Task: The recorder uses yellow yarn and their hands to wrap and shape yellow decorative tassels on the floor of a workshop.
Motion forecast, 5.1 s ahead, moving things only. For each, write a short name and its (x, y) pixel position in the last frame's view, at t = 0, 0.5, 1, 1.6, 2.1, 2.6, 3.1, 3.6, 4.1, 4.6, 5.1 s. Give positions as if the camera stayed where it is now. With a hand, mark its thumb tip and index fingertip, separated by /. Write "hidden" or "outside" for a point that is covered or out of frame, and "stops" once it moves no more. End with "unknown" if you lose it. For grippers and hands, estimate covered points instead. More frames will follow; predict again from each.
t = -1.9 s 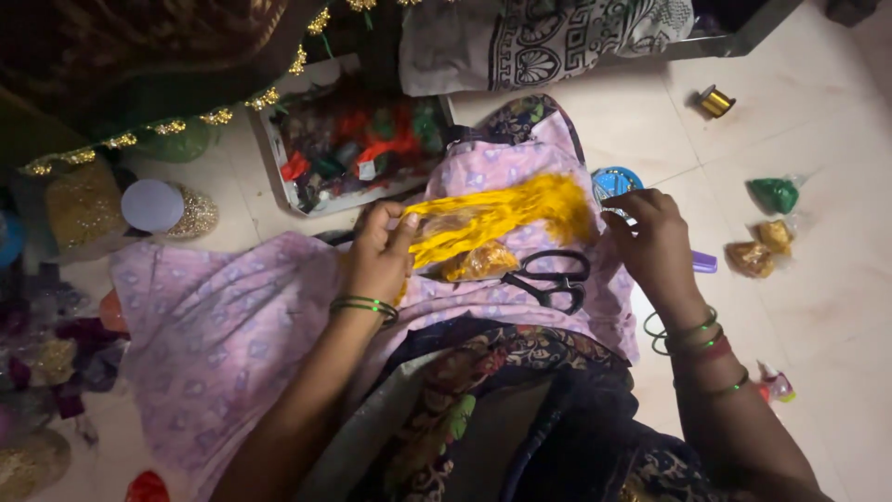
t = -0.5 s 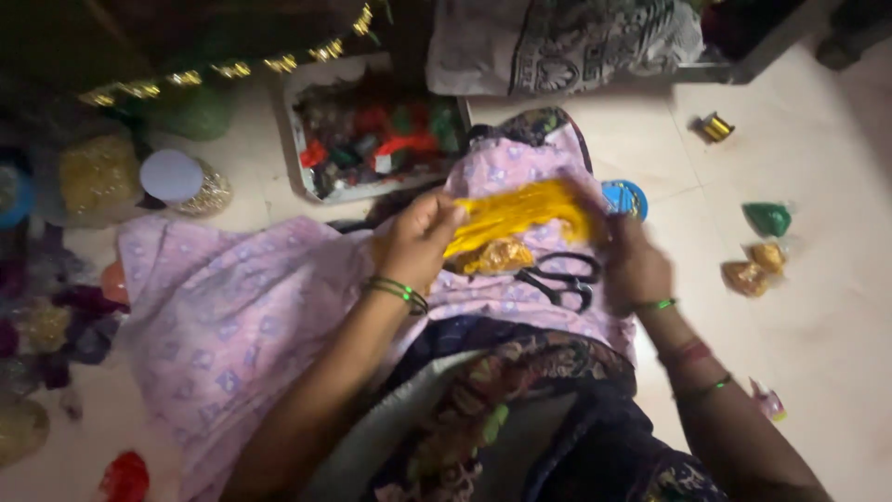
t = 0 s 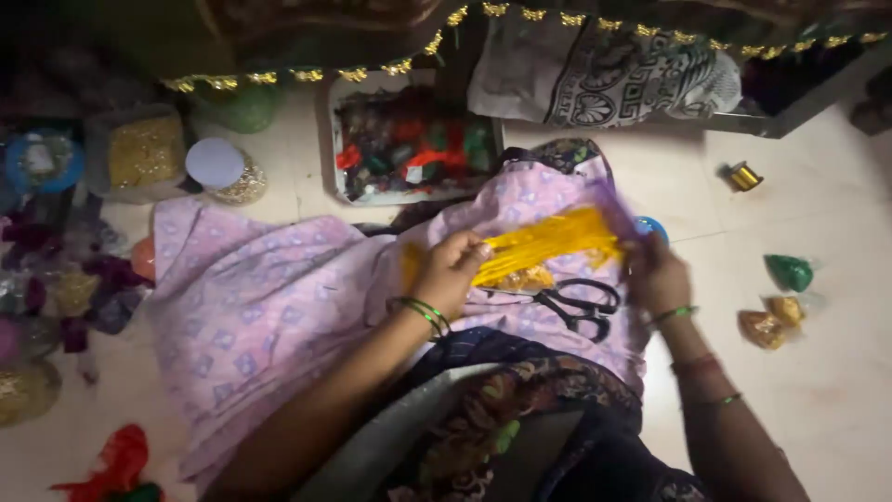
yellow yarn bundle: (532, 243) (543, 240) (521, 244) (525, 252) (482, 245) (449, 245) (487, 253) (446, 272) (463, 279) (450, 275) (456, 252)
purple comb: (616, 223) (642, 185) (688, 208) (693, 200) (685, 231) (659, 322) stops
left hand: (489, 253)/(489, 257) (512, 263)/(507, 259) (471, 249)/(469, 253) (487, 261)/(481, 262) (446, 244)/(447, 233) (418, 230)/(416, 179) (419, 235)/(418, 220) (456, 252)/(453, 243) (433, 265)/(434, 259) (443, 250)/(440, 241) (413, 255)/(409, 237)
right hand: (647, 245)/(651, 242) (641, 210)/(650, 215) (675, 230)/(676, 237) (678, 224)/(682, 226) (667, 234)/(672, 224) (485, 223)/(473, 204) (574, 215)/(565, 217) (484, 254)/(464, 218) (516, 245)/(514, 252) (493, 245)/(476, 206) (534, 226)/(520, 212)

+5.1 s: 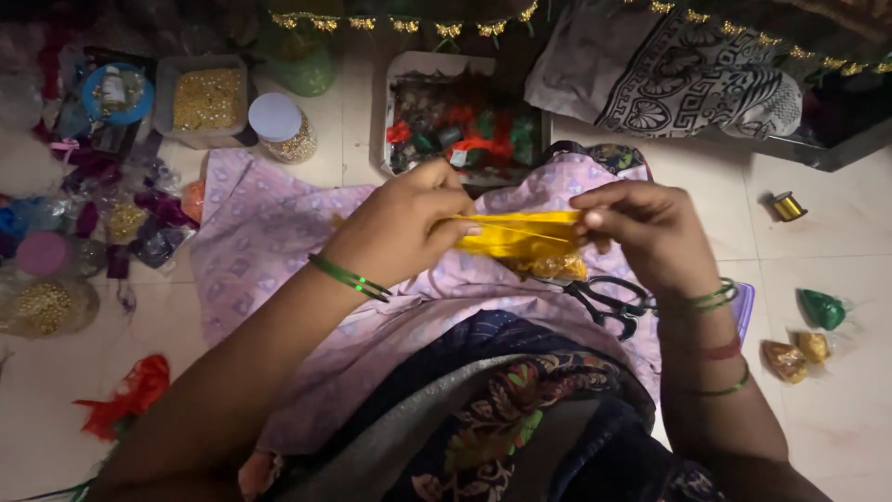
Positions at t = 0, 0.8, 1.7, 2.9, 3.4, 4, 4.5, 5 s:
yellow yarn bundle: (510, 234) (502, 245) (514, 251) (516, 255) (535, 235) (540, 224) (532, 224) (531, 224)
left hand: (471, 230)/(469, 211) (471, 210)/(475, 195) (508, 259)/(501, 258) (457, 217)/(456, 221) (483, 200)/(490, 215) (493, 196)/(498, 209) (479, 202)/(483, 214) (499, 207)/(506, 213)
right hand: (590, 220)/(578, 204) (561, 241)/(553, 243) (560, 226)/(559, 230) (597, 230)/(581, 187) (581, 174)/(581, 170) (591, 165)/(596, 162) (578, 171)/(580, 167) (579, 186)/(578, 199)

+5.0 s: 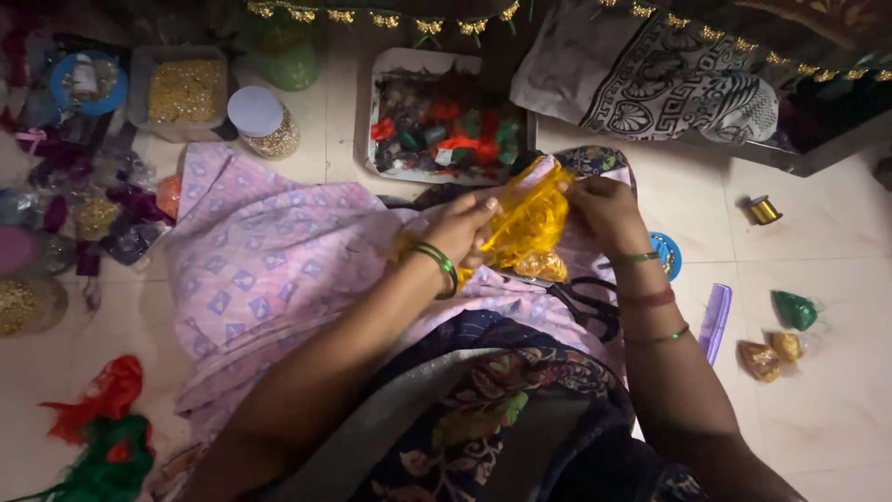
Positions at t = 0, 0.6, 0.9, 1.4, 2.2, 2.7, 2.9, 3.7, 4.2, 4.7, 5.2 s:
yellow yarn bundle: (523, 220) (530, 224) (541, 225) (522, 231) (522, 215) (524, 240) (527, 255) (555, 197) (541, 210) (529, 202) (525, 195)
left hand: (491, 202)/(497, 208) (467, 195)/(470, 207) (483, 194)/(487, 206) (481, 194)/(484, 205) (468, 159)/(472, 169) (478, 182)/(481, 194) (485, 197)/(487, 208) (528, 101)/(527, 111) (555, 177)/(546, 173) (469, 158)/(473, 148) (489, 155)/(486, 145)
right hand: (570, 183)/(568, 196) (632, 266)/(632, 273) (599, 211)/(601, 198) (578, 219)/(581, 210) (574, 221)/(578, 191) (590, 241)/(585, 228) (599, 289)/(588, 276) (611, 186)/(604, 169) (574, 178)/(571, 136) (626, 179)/(620, 175) (629, 176)/(621, 175)

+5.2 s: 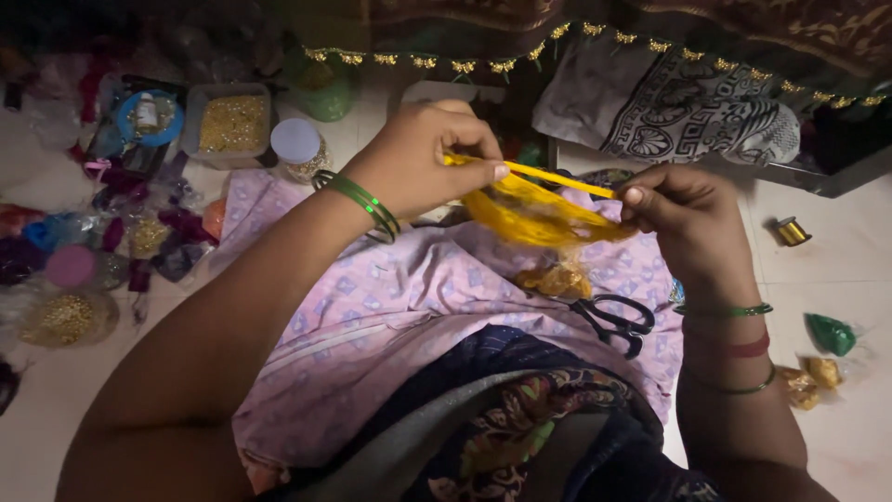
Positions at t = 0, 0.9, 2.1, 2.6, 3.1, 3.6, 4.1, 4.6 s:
yellow yarn bundle: (532, 213) (495, 217) (507, 238) (496, 236) (513, 220) (519, 219) (496, 212) (511, 254)
left hand: (497, 176)/(493, 167) (503, 169)/(499, 159) (508, 199)/(502, 203) (479, 212)/(469, 198) (482, 192)/(471, 185) (482, 198)/(474, 190) (508, 214)/(502, 210) (469, 246)/(467, 238)
right hand: (632, 194)/(625, 193) (592, 201)/(590, 158) (589, 220)/(580, 188) (558, 233)/(550, 235) (611, 210)/(603, 215) (624, 201)/(618, 205) (514, 235)/(514, 172) (584, 258)/(576, 255)

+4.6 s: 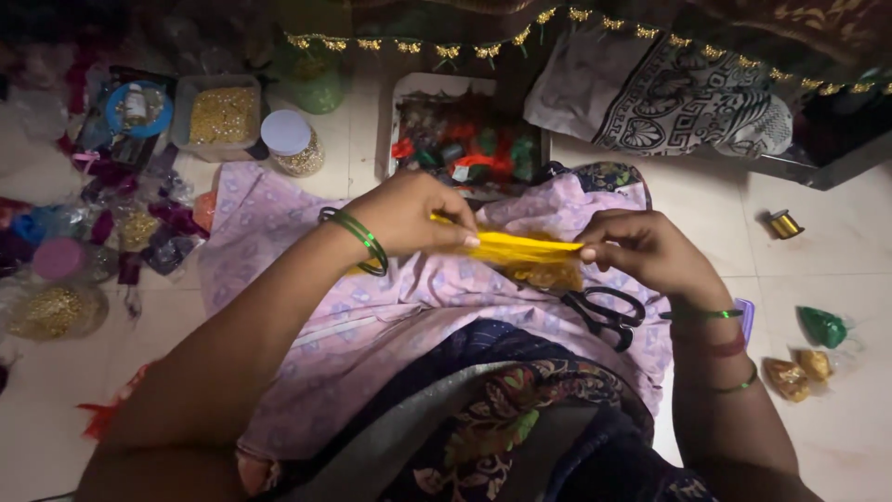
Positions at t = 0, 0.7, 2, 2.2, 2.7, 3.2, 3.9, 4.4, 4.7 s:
yellow yarn bundle: (513, 250) (486, 248) (520, 236) (519, 244) (546, 258) (530, 254) (535, 265) (518, 256) (546, 265)
left hand: (471, 241)/(469, 233) (510, 220)/(500, 220) (464, 187)/(467, 207) (472, 210)/(478, 227) (486, 219)/(487, 236) (485, 210)/(487, 226) (499, 234)/(503, 247) (474, 230)/(475, 242) (530, 267)/(525, 273)
right hand: (586, 255)/(578, 252) (536, 266)/(529, 253) (636, 240)/(628, 238) (647, 226)/(639, 226) (671, 230)/(667, 229) (615, 248)/(609, 239) (609, 270)/(620, 213) (643, 248)/(651, 229) (539, 282)/(535, 246)

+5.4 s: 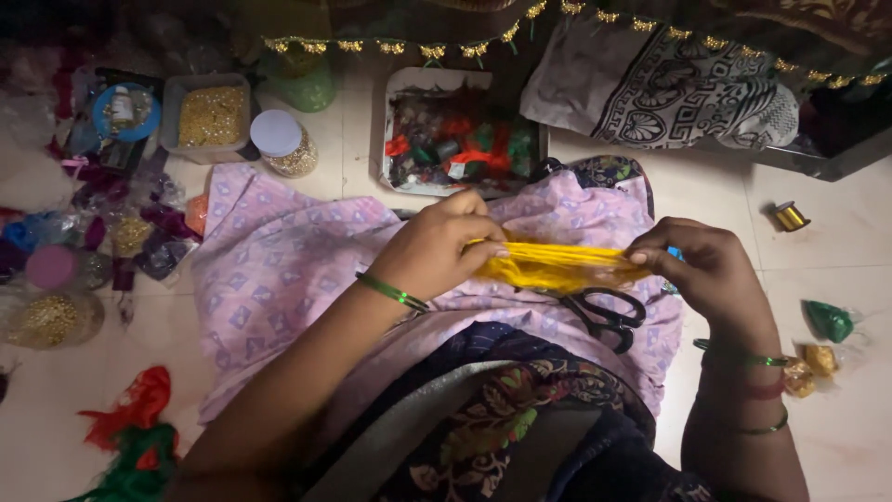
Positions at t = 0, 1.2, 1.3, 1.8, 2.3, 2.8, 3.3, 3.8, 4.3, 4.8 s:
yellow yarn bundle: (544, 265) (535, 252) (534, 251) (536, 257) (524, 265) (504, 253) (506, 257) (518, 249) (503, 253) (512, 261)
left hand: (498, 252)/(501, 238) (500, 228)/(499, 221) (501, 227)/(499, 220) (516, 238)/(508, 235) (494, 245)/(490, 251) (469, 224)/(468, 226) (464, 222)/(470, 212) (477, 238)/(475, 225) (484, 250)/(484, 240) (481, 252)/(472, 241)
right hand: (636, 257)/(631, 255) (628, 240)/(624, 242) (625, 239)/(620, 240) (596, 229)/(593, 221) (548, 259)/(544, 251) (581, 265)/(575, 269) (580, 268)/(566, 256) (605, 241)/(600, 233) (529, 258)/(529, 254) (574, 258)/(569, 260)

